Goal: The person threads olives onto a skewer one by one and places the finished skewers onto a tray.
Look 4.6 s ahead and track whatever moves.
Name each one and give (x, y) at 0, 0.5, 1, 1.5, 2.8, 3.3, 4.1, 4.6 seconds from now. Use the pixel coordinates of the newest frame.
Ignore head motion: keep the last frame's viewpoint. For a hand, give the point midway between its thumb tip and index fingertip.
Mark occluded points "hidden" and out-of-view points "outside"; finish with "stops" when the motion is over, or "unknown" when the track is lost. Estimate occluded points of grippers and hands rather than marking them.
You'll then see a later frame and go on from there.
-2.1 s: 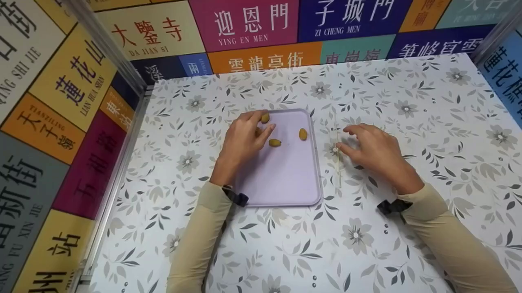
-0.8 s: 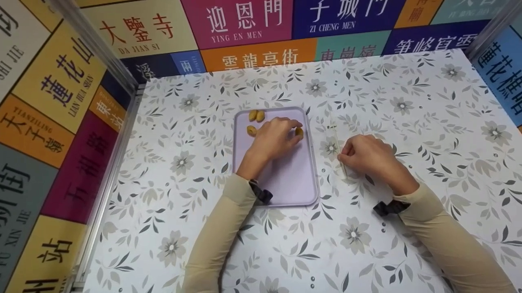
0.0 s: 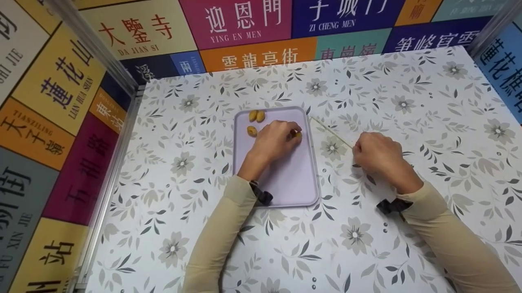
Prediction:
thin bamboo skewer: (339, 138) (335, 133) (319, 132) (307, 130) (305, 126) (301, 124) (296, 122) (297, 122)
yellow-green olive: (295, 133) (291, 127) (280, 113) (270, 106) (279, 110) (279, 108) (256, 95) (260, 97)
left hand: (304, 130) (298, 125) (286, 107) (274, 101) (281, 106) (279, 104) (257, 88) (261, 92)
right hand: (364, 152) (359, 140) (344, 139) (336, 143) (335, 141) stops

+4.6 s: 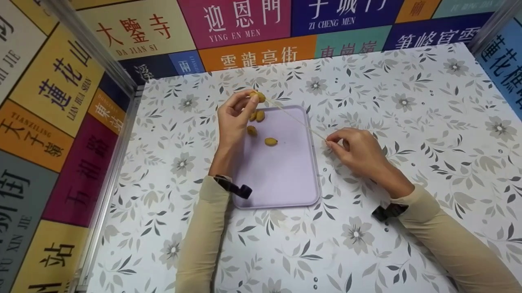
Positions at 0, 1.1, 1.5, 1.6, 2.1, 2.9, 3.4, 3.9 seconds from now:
yellow-green olive: (259, 97) (275, 103) (284, 107) (285, 108) (288, 111) (294, 117) (299, 121) (303, 125)
left hand: (260, 91) (277, 99) (286, 103) (287, 103) (291, 106) (299, 113) (303, 116) (307, 121)

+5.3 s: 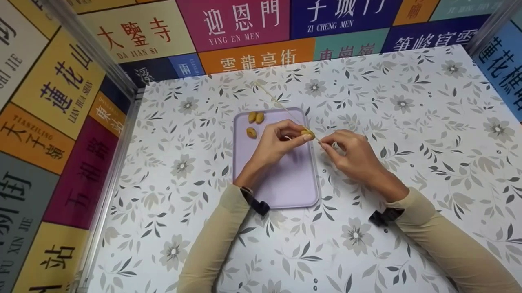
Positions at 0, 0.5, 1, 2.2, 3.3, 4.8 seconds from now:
thin bamboo skewer: (290, 116) (290, 116) (293, 116) (293, 114) (286, 127) (286, 125)
yellow-green olive: hidden hidden hidden (271, 130) (241, 98) (241, 100)
left hand: (313, 131) (312, 130) (307, 126) (279, 127) (244, 92) (247, 94)

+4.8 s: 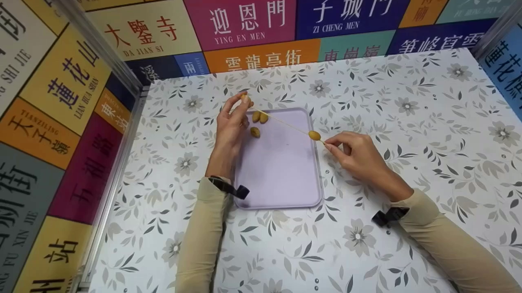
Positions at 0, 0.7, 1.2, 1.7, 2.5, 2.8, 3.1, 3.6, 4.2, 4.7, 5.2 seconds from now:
thin bamboo skewer: (290, 125) (291, 119) (291, 120) (290, 121) (292, 118) (293, 116) stops
yellow-green olive: (315, 135) (316, 130) (316, 131) (314, 132) (317, 129) (319, 127) (320, 127) stops
yellow-green olive: (245, 99) (247, 98) (249, 99) (248, 99) (252, 99) (255, 99) (258, 99) (262, 99) (267, 100) (272, 103) (278, 105)
left hand: (252, 93) (252, 95) (254, 95) (253, 94) (257, 94) (260, 94) (262, 95) (266, 95) (271, 97) (276, 99) (283, 102)

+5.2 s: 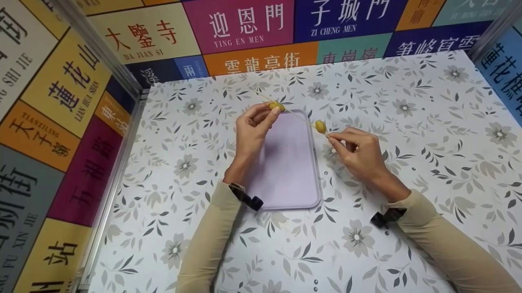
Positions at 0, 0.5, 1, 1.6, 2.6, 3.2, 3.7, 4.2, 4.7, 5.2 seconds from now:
yellow-green olive: (277, 107) (283, 109) (288, 113) (293, 117) (300, 121) stops
left hand: (281, 104) (287, 107) (293, 110) (297, 113) (305, 119) (308, 121) (307, 122) (296, 115) (260, 117) (262, 130)

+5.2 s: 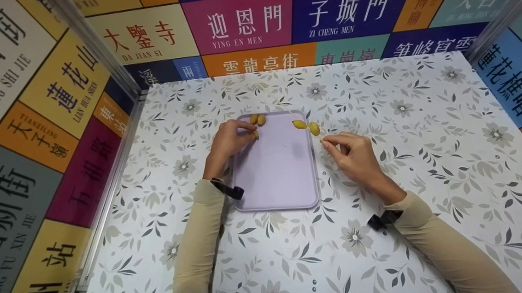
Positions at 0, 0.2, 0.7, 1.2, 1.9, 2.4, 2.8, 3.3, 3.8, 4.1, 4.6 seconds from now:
thin bamboo skewer: (290, 116) (289, 117) (286, 120) (282, 127) stops
yellow-green olive: (314, 129) (314, 129) (313, 131) (309, 137) stops
yellow-green olive: (299, 125) (299, 125) (297, 128) (293, 135) stops
yellow-green olive: (254, 134) (254, 134) (246, 111) (239, 104) (236, 102) (236, 104) (238, 105) (237, 105) (237, 102) (236, 100) (240, 99)
left hand: (261, 130) (261, 131) (252, 107) (244, 99) (239, 96) stops

